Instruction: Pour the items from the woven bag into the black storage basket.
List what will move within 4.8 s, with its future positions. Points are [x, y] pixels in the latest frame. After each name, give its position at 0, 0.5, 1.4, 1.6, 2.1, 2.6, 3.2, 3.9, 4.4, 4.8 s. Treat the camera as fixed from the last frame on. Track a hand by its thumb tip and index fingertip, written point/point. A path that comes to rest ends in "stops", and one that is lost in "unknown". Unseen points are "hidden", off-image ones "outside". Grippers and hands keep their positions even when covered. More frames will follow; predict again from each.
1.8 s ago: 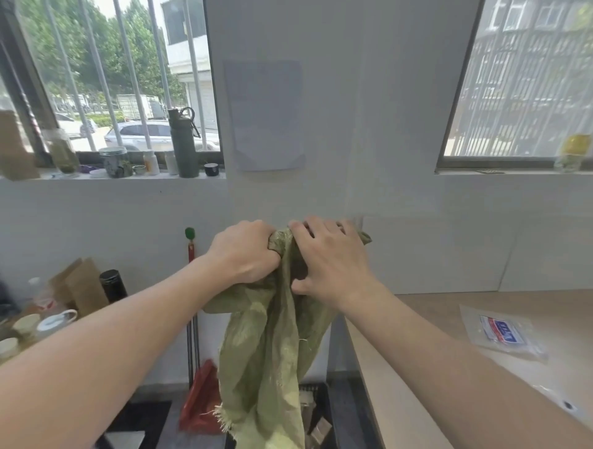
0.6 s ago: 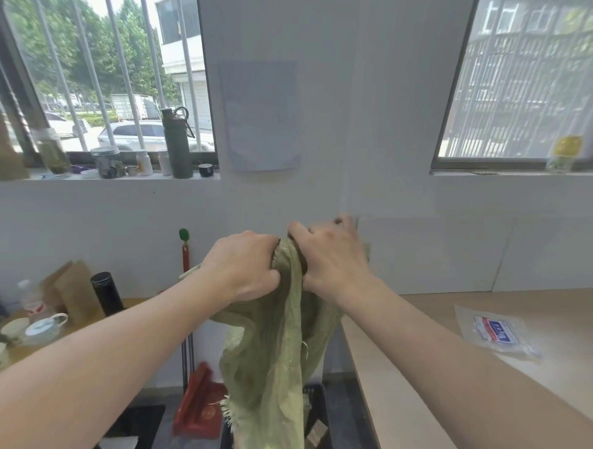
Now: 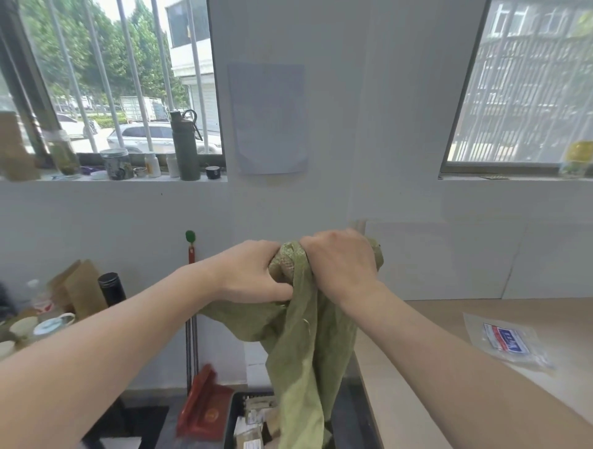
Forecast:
green woven bag: [298, 324] [283, 329] [293, 322] [281, 331] [287, 340] [296, 307] [293, 327] [301, 318] [296, 309] [295, 312]
left hand: [293, 288]/[289, 280] [272, 285]/[266, 274] [285, 294]/[276, 258] [268, 282]/[268, 264] [280, 274]/[274, 273] [293, 287]/[277, 251] [273, 262]/[258, 262] [297, 293]/[281, 249] [277, 267]/[268, 257] [285, 272]/[266, 267]
right hand: [321, 258]/[315, 262] [315, 268]/[306, 261] [317, 264]/[313, 264] [302, 275]/[301, 265] [323, 245]/[312, 238] [317, 257]/[308, 254] [315, 263]/[293, 231] [322, 256]/[310, 243] [297, 272]/[295, 229] [313, 270]/[307, 236]

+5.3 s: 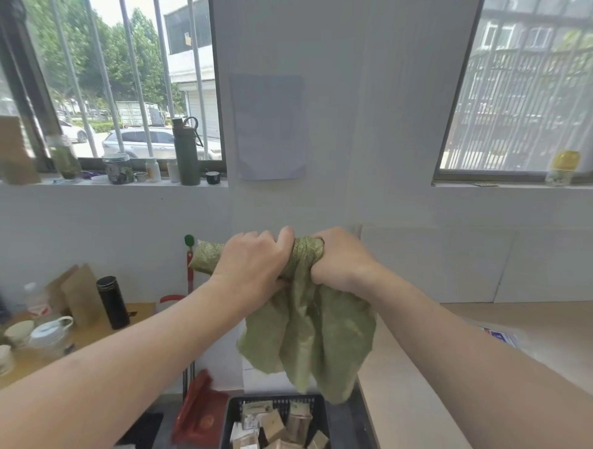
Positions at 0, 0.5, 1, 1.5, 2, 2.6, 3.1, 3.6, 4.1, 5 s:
green woven bag: [301, 305] [298, 317] [298, 286] [298, 293] [299, 288] [289, 279] [285, 287] [285, 275] [291, 276] [290, 258]
left hand: [278, 279]/[277, 247] [270, 269]/[262, 264] [291, 278]/[281, 272] [266, 276]/[271, 253] [277, 255]/[262, 251] [284, 277]/[283, 239] [269, 255]/[265, 245] [289, 283]/[281, 271] [265, 267]/[266, 246] [293, 280]/[289, 258]
right hand: [322, 272]/[316, 268] [298, 289]/[291, 230] [329, 269]/[324, 252] [315, 278]/[315, 271] [314, 272]/[307, 217] [310, 266]/[312, 264] [303, 269]/[301, 233] [318, 256]/[312, 251] [307, 270]/[312, 266] [331, 247]/[318, 242]

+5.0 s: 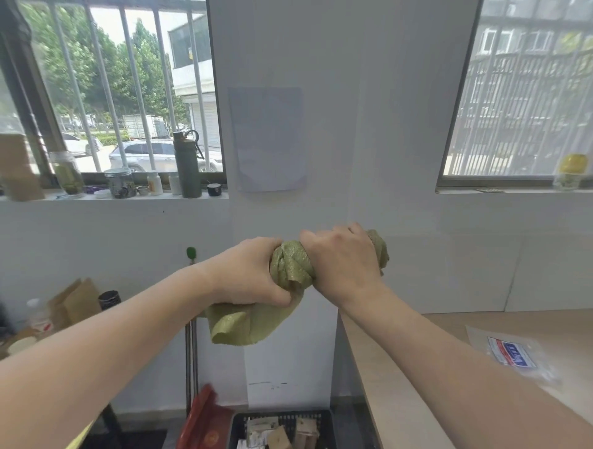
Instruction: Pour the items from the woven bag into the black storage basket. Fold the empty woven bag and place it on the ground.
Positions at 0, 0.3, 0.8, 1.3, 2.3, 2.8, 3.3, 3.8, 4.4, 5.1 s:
green woven bag: [289, 276] [302, 283] [299, 279] [291, 279] [241, 393] outside outside outside outside outside
left hand: [292, 299]/[287, 275] [269, 283]/[296, 238] [281, 264]/[275, 264] [281, 286]/[276, 284] [215, 433]/[201, 373] outside outside outside outside outside
right hand: [331, 263]/[318, 258] [319, 273]/[320, 270] [315, 278]/[311, 241] [299, 297]/[312, 262] [261, 428]/[260, 424] outside outside outside outside outside

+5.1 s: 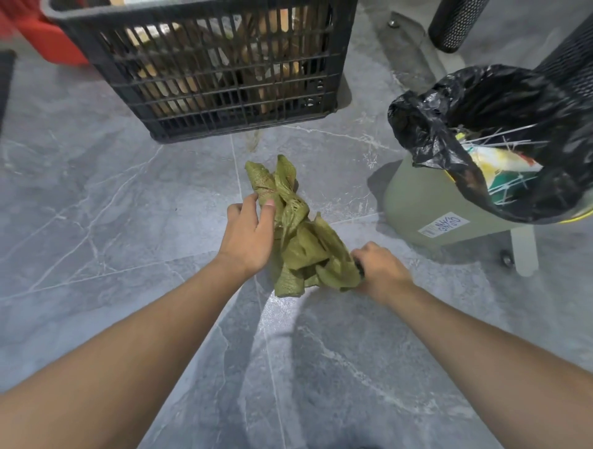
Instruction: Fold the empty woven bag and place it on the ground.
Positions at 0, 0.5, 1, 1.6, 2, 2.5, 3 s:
green woven bag: [296, 233] [310, 235] [308, 230] stops
green utility knife: [359, 268] [376, 299] [375, 211] [325, 151] hidden hidden hidden
left hand: [267, 200]/[255, 192] [270, 207]/[258, 198] [269, 196]/[256, 185] [252, 138]/[236, 130] outside/[137, 7] unknown
right hand: [354, 281]/[351, 266] [365, 275]/[381, 275] [366, 228]/[384, 224] [333, 165]/[327, 166] [312, 77]/[293, 91] unknown

